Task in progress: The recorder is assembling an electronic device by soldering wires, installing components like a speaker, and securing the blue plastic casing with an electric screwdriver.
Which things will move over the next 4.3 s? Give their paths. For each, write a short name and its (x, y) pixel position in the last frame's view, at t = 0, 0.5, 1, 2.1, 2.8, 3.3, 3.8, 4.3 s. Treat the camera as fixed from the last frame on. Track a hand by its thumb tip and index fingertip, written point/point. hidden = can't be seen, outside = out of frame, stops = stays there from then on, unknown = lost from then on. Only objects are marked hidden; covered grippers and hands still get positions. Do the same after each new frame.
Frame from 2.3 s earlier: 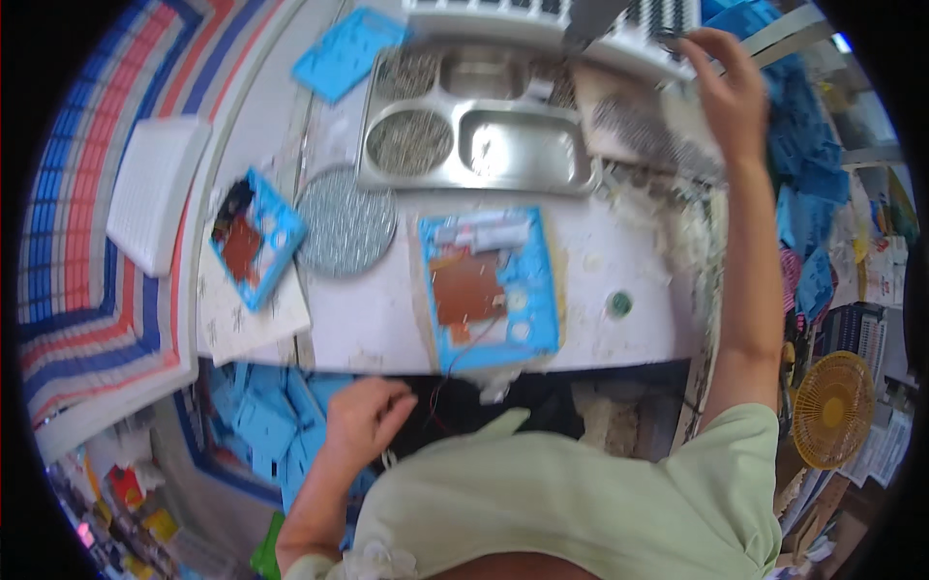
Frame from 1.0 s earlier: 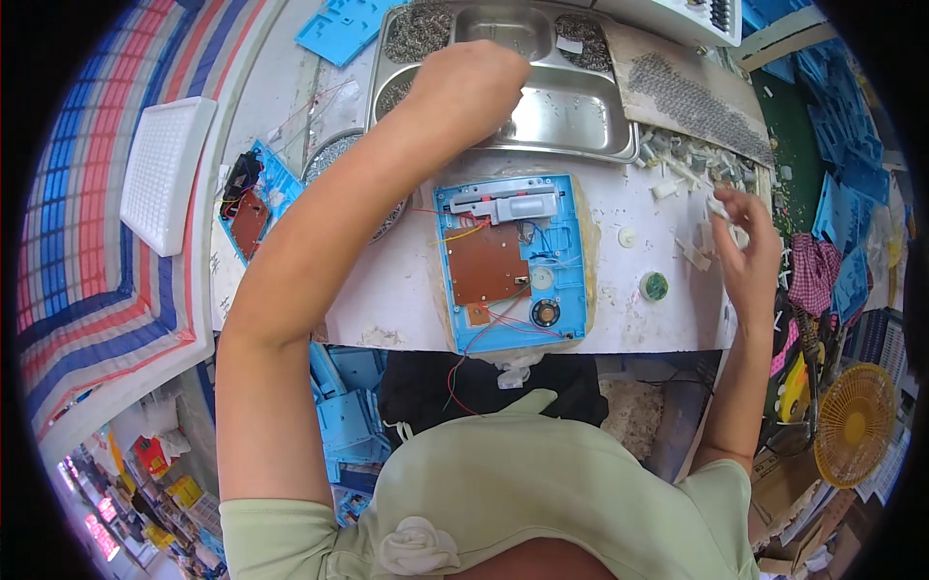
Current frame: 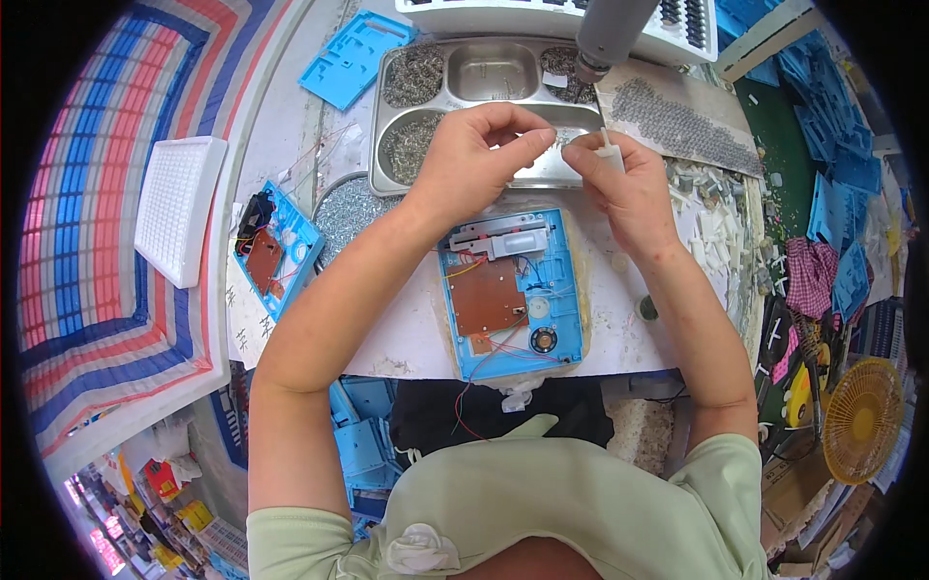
white plastic part: (610, 157) (613, 176) (552, 384) (617, 371) (557, 308) stops
left hand: (550, 141)/(548, 137) (507, 178)/(466, 203) (528, 390)/(511, 378) (563, 319)/(564, 289) (513, 302)/(511, 292) (518, 301)/(513, 295) (501, 302)/(502, 299) (544, 334)/(550, 310)
right hand: (567, 153)/(566, 155) (609, 204)/(601, 160) (561, 396)/(544, 361) (608, 389)/(605, 349) (583, 319)/(577, 299) (565, 317)/(563, 295) (744, 226)/(745, 220) (711, 237)/(714, 226)

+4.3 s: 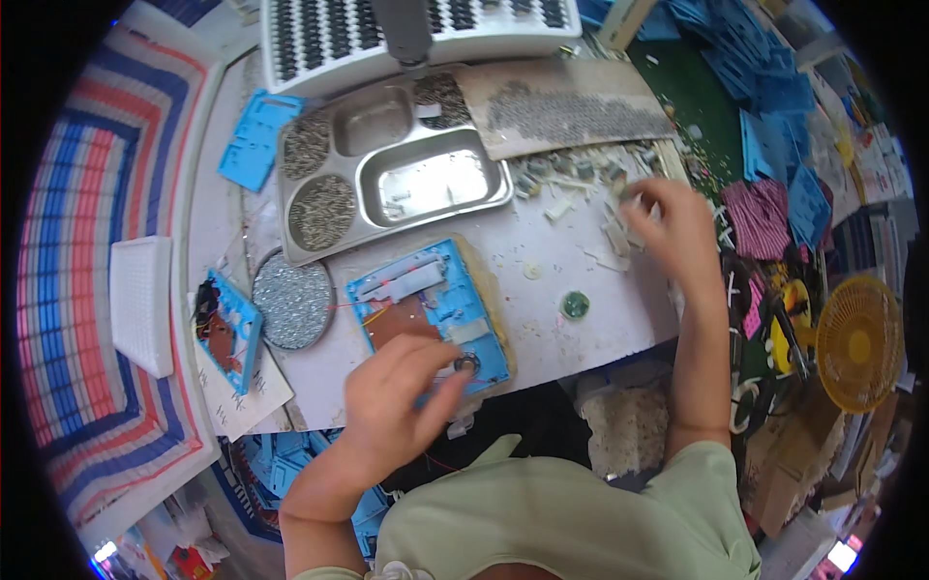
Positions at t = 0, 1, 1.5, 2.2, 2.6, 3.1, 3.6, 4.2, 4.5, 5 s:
small silver motor: (631, 196) (616, 300) (609, 288) (576, 307) (506, 362) (506, 383) (494, 383) (552, 255) (491, 273) (467, 290)
left hand: (458, 359)/(455, 336) (523, 138)/(507, 133) (528, 136)/(526, 135) (498, 394)/(499, 374) (495, 394)/(480, 358) (479, 394)/(472, 383) (473, 394)/(464, 382) (445, 317)/(428, 285) (437, 314)/(440, 296) (414, 359)/(416, 339)
right hand: (625, 214)/(628, 202) (614, 328)/(604, 274) (607, 308)/(601, 270) (576, 335)/(563, 288) (510, 390)/(488, 342) (511, 394)/(500, 372) (503, 389)/(493, 375) (544, 280)/(549, 244) (496, 291)/(490, 260) (480, 300)/(471, 275)

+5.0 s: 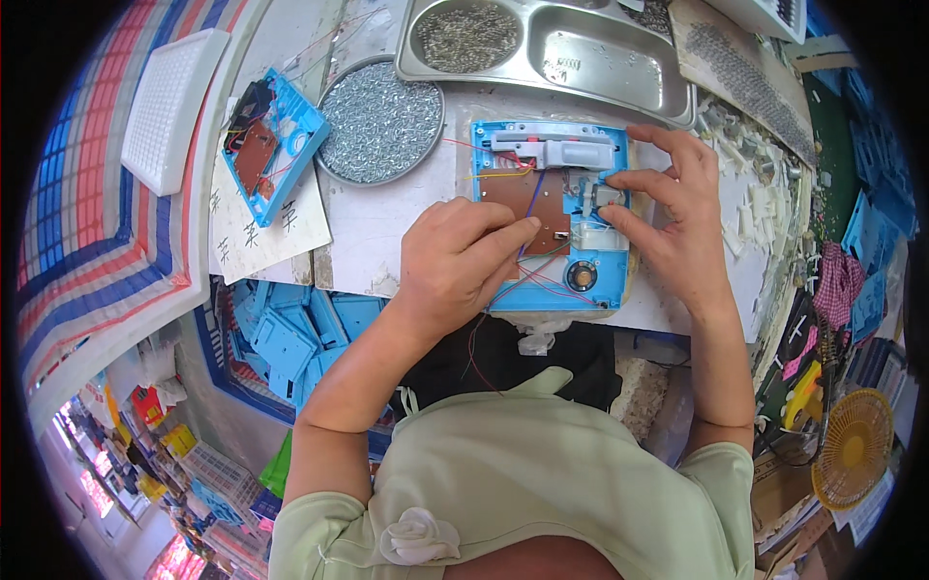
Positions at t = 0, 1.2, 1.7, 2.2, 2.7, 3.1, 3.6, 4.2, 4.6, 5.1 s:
black soldering iron: hidden hidden hidden hidden hidden hidden hidden (836, 374) (824, 395) (764, 364)
thin yellow wire: (502, 174) (544, 201) (550, 203) (557, 204) (563, 206) (571, 178) (601, 178) hidden hidden hidden
left hand: (510, 246)/(533, 224) (531, 235)/(537, 204) (561, 207)/(561, 187) (555, 191)/(563, 179) (531, 199)/(536, 189) (485, 184)/(485, 169) (583, 198)/(600, 167) (584, 196)/(596, 187) (590, 200)/(592, 192) (582, 198)/(582, 191)
right hand: (615, 213)/(620, 183) (564, 193)/(555, 176) (589, 192)/(584, 174) (587, 195)/(588, 179) (571, 199)/(566, 175) (592, 196)/(591, 179) (602, 192)/(609, 178) (759, 295)/(768, 294) (827, 407)/(831, 391) (768, 389)/(775, 374)

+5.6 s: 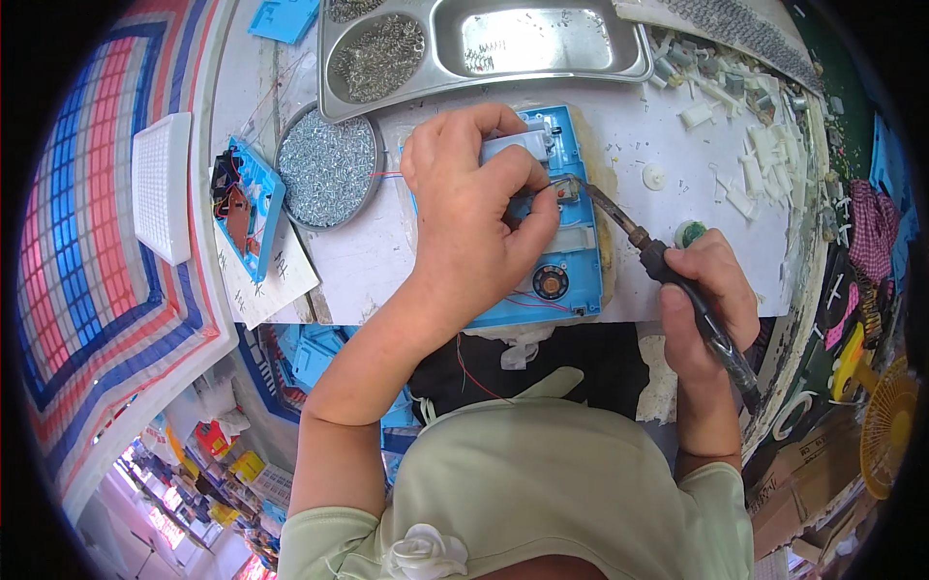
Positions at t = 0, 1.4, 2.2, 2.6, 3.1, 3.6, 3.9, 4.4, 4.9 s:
black soldering iron: (672, 273) (650, 286) (659, 287) (676, 286) (715, 291) (724, 293) stops
right hand: (653, 286)/(671, 254) (636, 290)/(644, 269) (637, 283)/(645, 265) (657, 286)/(668, 268) (689, 302)/(711, 278) (684, 303)/(706, 281) (682, 297)/(703, 277) stops

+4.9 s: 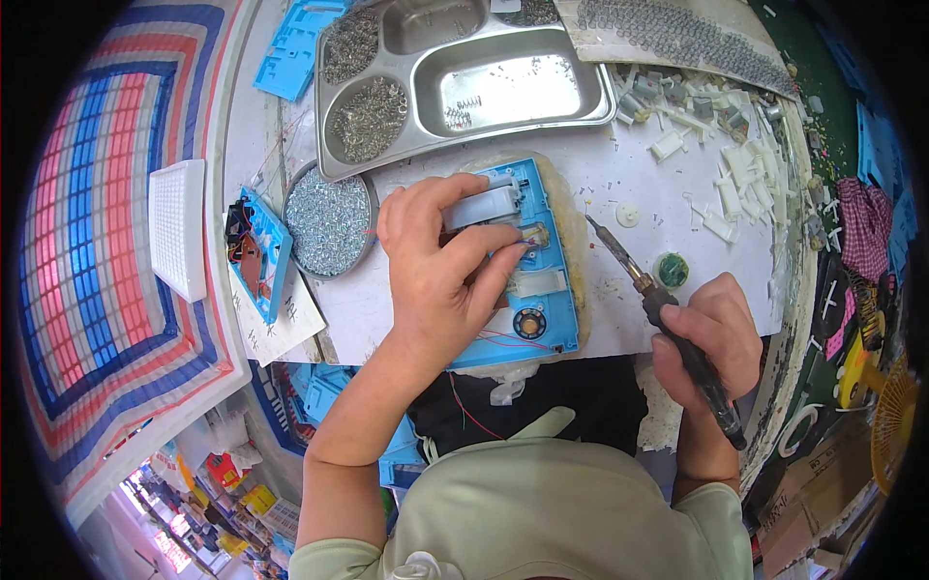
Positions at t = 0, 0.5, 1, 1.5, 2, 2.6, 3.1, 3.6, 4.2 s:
black soldering iron: (668, 318) (664, 320) (636, 325) (629, 325) (642, 326) (636, 320) (672, 324) stops
left hand: (513, 251)/(506, 238) (515, 250)/(524, 244) (518, 255)/(525, 248) (521, 264)/(516, 261) (515, 258)/(524, 253) stops
right hand: (649, 330)/(665, 308) (645, 330)/(658, 307) (621, 338)/(626, 317) (615, 339)/(612, 324) (630, 356)/(616, 335) (640, 358)/(612, 333) (655, 352)/(648, 332) (659, 348)/(653, 332) (656, 343)/(651, 327)

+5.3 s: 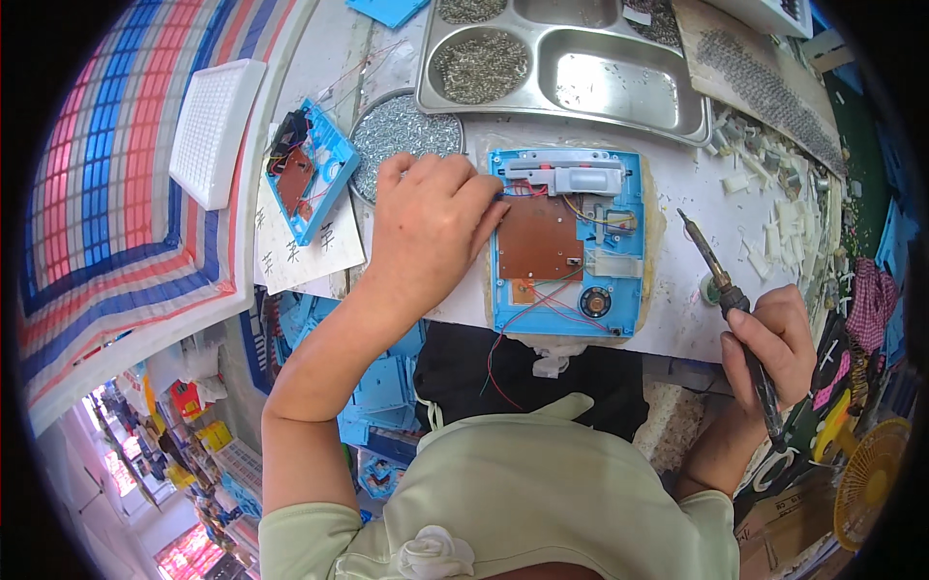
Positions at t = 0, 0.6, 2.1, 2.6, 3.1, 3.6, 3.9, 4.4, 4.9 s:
black soldering iron: (736, 310) (725, 298) (635, 174) (630, 169) (727, 276) (654, 293) (650, 289) (657, 290) (663, 289)
thin red wire: hidden (495, 176) (562, 199) (563, 198) (571, 200) (565, 197) stops
left hand: (494, 207)/(495, 191) (494, 186)/(485, 179) (560, 202)/(563, 190) (559, 201)/(563, 206) (562, 212)/(552, 207) (560, 206)/(549, 202) stops
right hand: (719, 336)/(731, 311) (712, 322)/(720, 296) (593, 206)/(605, 121) (588, 206)/(596, 122) (710, 291)/(745, 249) (636, 304)/(647, 275) (636, 298)/(640, 270) (642, 302)/(634, 285) (651, 299)/(650, 276)

